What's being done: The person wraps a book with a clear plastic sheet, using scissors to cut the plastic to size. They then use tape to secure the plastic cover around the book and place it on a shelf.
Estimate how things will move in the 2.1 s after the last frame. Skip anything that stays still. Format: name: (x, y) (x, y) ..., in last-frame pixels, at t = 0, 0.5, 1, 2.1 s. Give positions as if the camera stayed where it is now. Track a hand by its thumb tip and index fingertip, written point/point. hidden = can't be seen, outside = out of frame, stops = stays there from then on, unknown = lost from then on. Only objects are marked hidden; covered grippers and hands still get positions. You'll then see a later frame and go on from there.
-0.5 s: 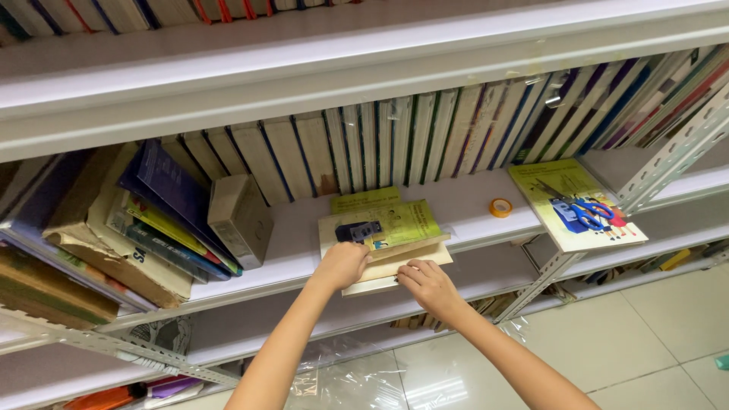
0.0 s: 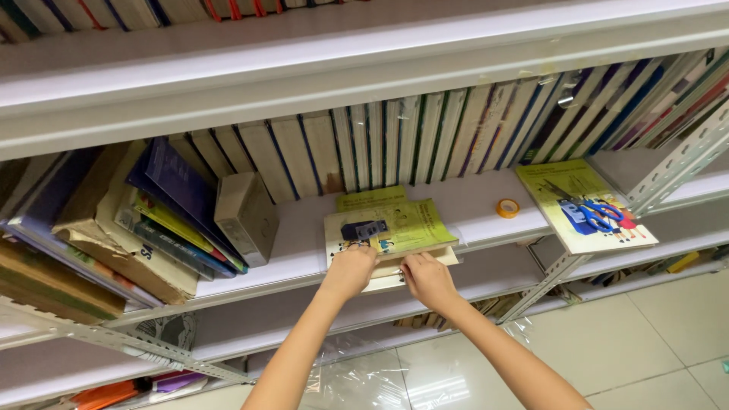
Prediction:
left hand: (377, 262)/(368, 259) (390, 288)/(396, 271) (383, 289)/(384, 268) (378, 286)/(381, 257)

